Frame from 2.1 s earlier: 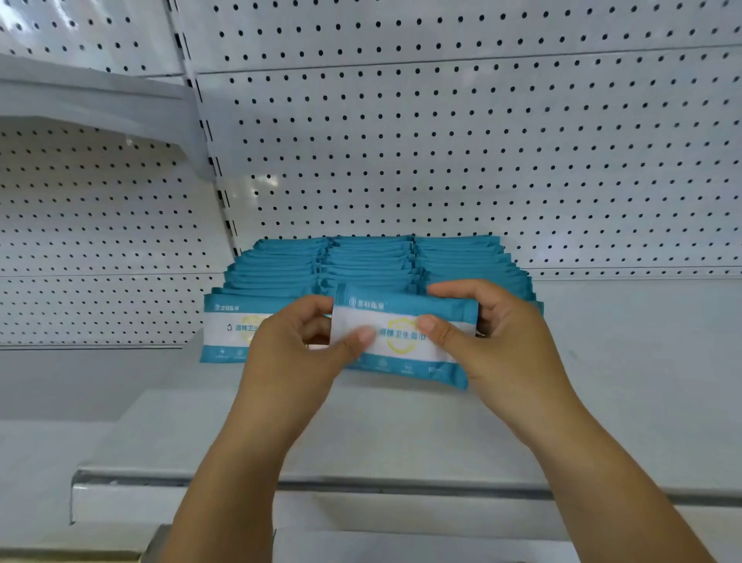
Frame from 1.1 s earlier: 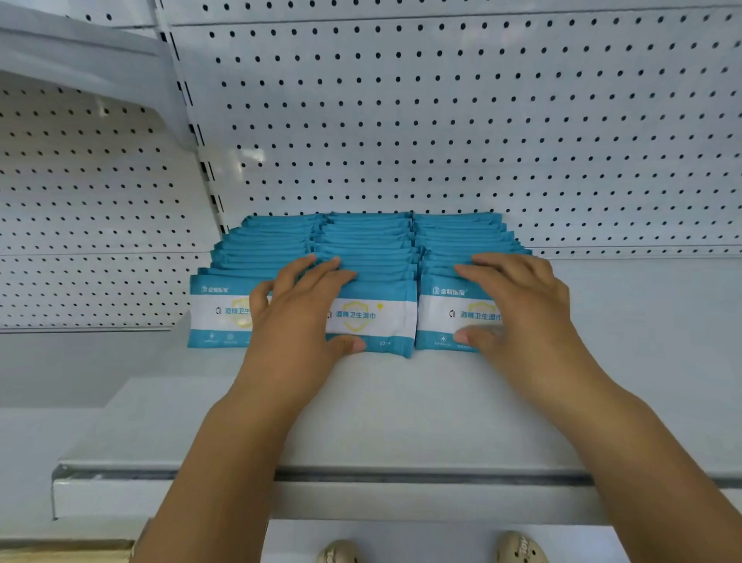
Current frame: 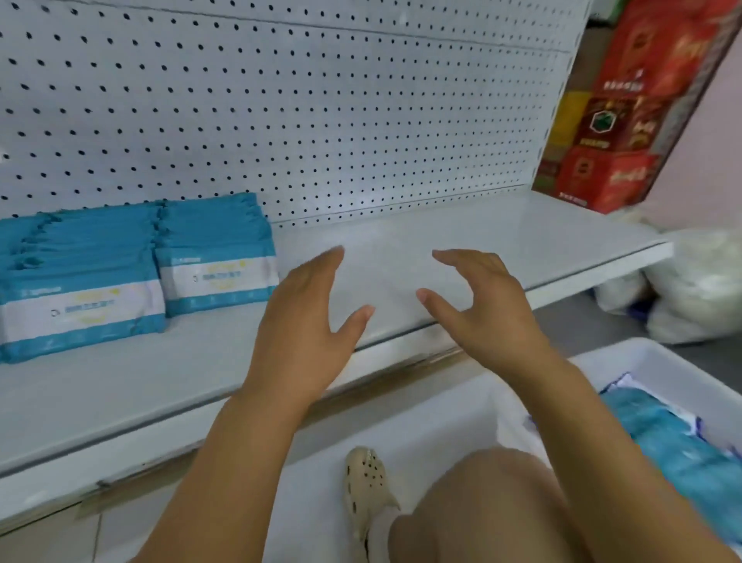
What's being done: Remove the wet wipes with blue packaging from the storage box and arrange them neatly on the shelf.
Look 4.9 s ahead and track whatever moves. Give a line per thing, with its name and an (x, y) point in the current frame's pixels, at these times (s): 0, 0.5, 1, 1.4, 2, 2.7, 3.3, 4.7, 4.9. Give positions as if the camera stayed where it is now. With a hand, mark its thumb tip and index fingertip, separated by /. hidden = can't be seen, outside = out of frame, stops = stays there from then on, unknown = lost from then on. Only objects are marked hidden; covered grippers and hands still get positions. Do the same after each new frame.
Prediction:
teal wet wipe pack: hidden hidden (714, 502) (724, 507) (688, 492) (647, 389) (460, 203) (111, 194) (120, 197)
teal wet wipe pack: hidden hidden (666, 444) (666, 444) (666, 444) (675, 390) (476, 237) (37, 200) (35, 197)
left hand: (372, 302)/(341, 241) (634, 379)/(609, 313) (562, 441)/(541, 395) (559, 443)/(539, 409) (555, 437)/(534, 398) (582, 388)/(558, 363) (445, 209)/(446, 219) (78, 192)/(80, 177) (75, 191)/(82, 177)
right hand: (424, 290)/(433, 253) (667, 407)/(675, 372) (716, 505)/(696, 465) (713, 490)/(699, 466) (664, 466)/(649, 436) (656, 370)/(669, 376) (474, 179)/(475, 200) (159, 182)/(160, 165) (149, 195)/(164, 182)

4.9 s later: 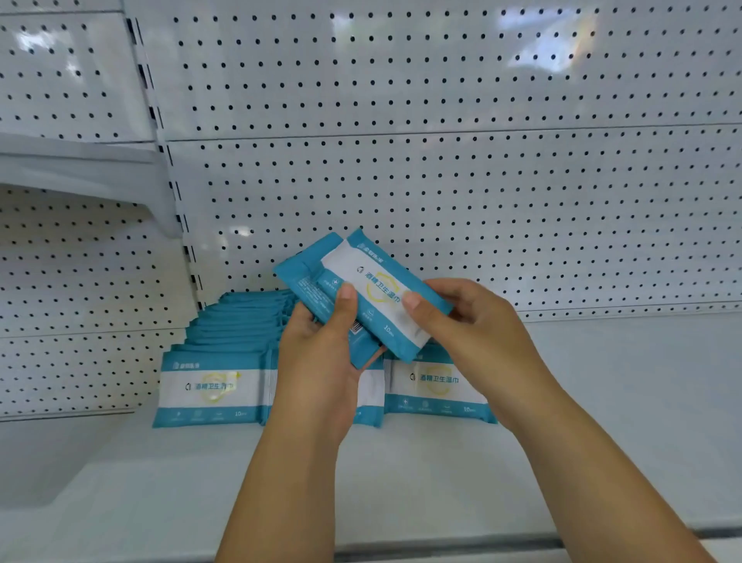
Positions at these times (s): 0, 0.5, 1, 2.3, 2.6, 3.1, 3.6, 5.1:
teal wet wipe pack: (380, 293) (383, 315) (302, 380) (198, 402) stops
teal wet wipe pack: (320, 288) (254, 310) (114, 336) (269, 300) (326, 278) (377, 307) (425, 354) (444, 397)
left hand: (353, 287)/(354, 272) (284, 288)/(270, 296) (153, 323)/(131, 334) (271, 294)/(274, 288) (320, 272)/(343, 275) (357, 293)/(380, 287) (412, 359)/(410, 340) (413, 397)/(377, 309)
right hand: (410, 295)/(419, 282) (398, 323)/(415, 303) (312, 377)/(319, 354) (308, 308)/(304, 315) (354, 297)/(353, 295) (414, 289)/(412, 286) (427, 336)/(418, 308) (455, 388)/(453, 327)

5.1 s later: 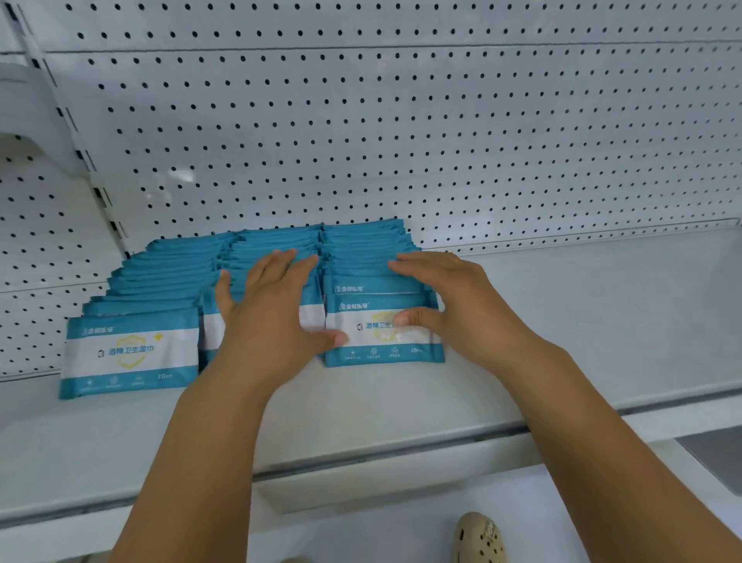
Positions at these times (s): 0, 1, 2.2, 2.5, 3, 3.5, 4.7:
teal wet wipe pack: (383, 329) hidden hidden hidden hidden hidden (388, 353)
teal wet wipe pack: hidden outside outside outside outside outside (563, 210)
teal wet wipe pack: hidden outside outside outside outside outside (484, 224)
left hand: (352, 331)/(314, 247) outside outside outside outside outside (534, 210)/(494, 193)
right hand: (392, 319)/(392, 261) outside outside outside outside outside (567, 213)/(558, 218)

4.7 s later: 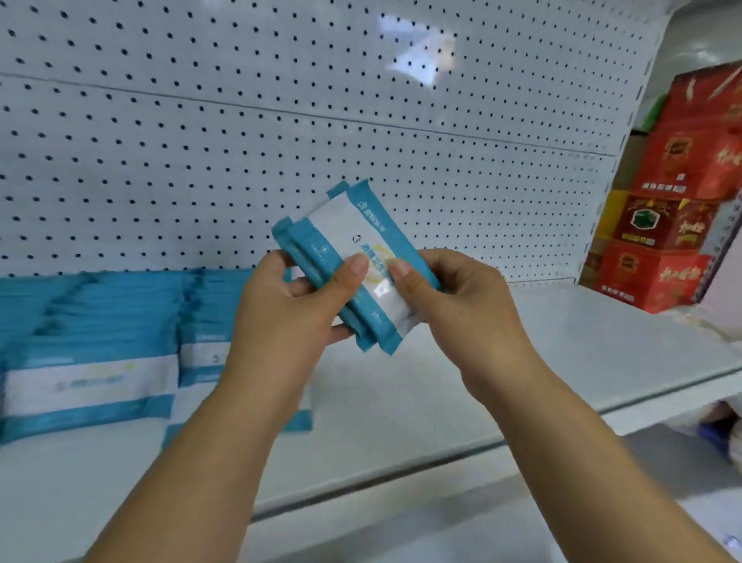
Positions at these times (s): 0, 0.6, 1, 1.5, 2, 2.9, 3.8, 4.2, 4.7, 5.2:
teal wet wipe pack: (365, 262) (182, 319) (235, 359) (231, 396) (236, 370) (237, 379) stops
teal wet wipe pack: (328, 273) (110, 318) (70, 352) (63, 356) (56, 357) (93, 369) (49, 393) (35, 402) (74, 406) hidden
left hand: (362, 262)/(337, 245) (182, 310)/(169, 293) (98, 325)/(87, 325) (86, 336)/(61, 335) (84, 337)/(58, 335) (55, 332)/(94, 344) (49, 400)/outside (108, 400)/(71, 339) (408, 363)/(387, 312) (665, 446)/(637, 395)
right hand: (396, 266)/(391, 270) (231, 348)/(258, 329) (280, 360)/(299, 334) (263, 390)/(281, 367) (274, 370)/(300, 314) (166, 372)/(177, 348) (117, 406)/(131, 345) (192, 394)/(217, 328) (454, 324)/(471, 291) (728, 437)/(722, 404)

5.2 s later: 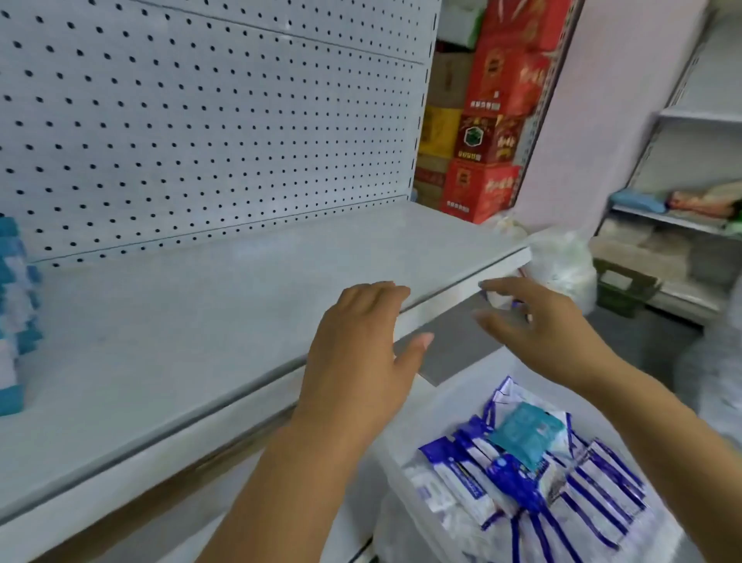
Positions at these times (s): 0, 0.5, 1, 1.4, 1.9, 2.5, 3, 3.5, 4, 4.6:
teal wet wipe pack: hidden outside outside outside outside outside (517, 439) (259, 246) outside outside
teal wet wipe pack: (526, 433) (517, 438) (528, 445) (524, 432) (472, 493) (433, 494) (432, 460) (215, 254) outside outside
left hand: (423, 334)/(406, 294) (451, 463)/(434, 412) (463, 505)/(435, 482) (496, 472)/(467, 461) (447, 466)/(443, 450) (411, 461)/(406, 456) (400, 420)/(396, 420) (173, 179)/(232, 211) outside outside
right hand: (477, 312)/(477, 286) (519, 431)/(513, 418) (518, 445)/(510, 418) (515, 421)/(534, 417) (497, 480)/(498, 493) outside (536, 418)/(529, 434) (293, 259)/(281, 266) outside outside

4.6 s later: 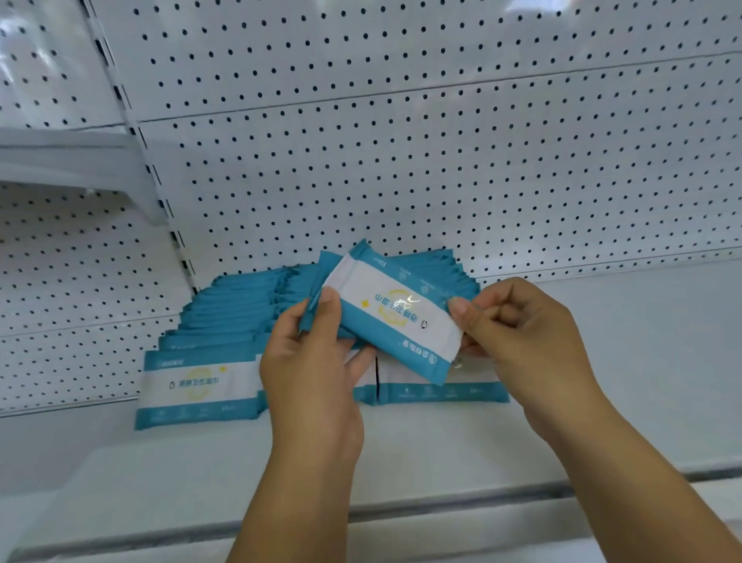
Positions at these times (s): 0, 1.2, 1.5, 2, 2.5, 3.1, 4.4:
teal wet wipe pack: (394, 311) (405, 360) (434, 344) (442, 363) (442, 380) stops
teal wet wipe pack: (323, 288) (330, 327) (303, 355) (287, 339) (314, 339) (370, 340) (303, 381)
left hand: (334, 293)/(332, 288) (362, 325)/(345, 309) (301, 321)/(284, 322) (264, 325)/(246, 325) (292, 320)/(276, 315) (324, 313)/(317, 302) (289, 406)/(255, 339)
right hand: (453, 304)/(471, 315) (440, 308)/(439, 345) (479, 330)/(480, 349) (461, 385)/(491, 360) (423, 367)/(441, 299) (421, 288)/(411, 314) (322, 422)/(318, 335)

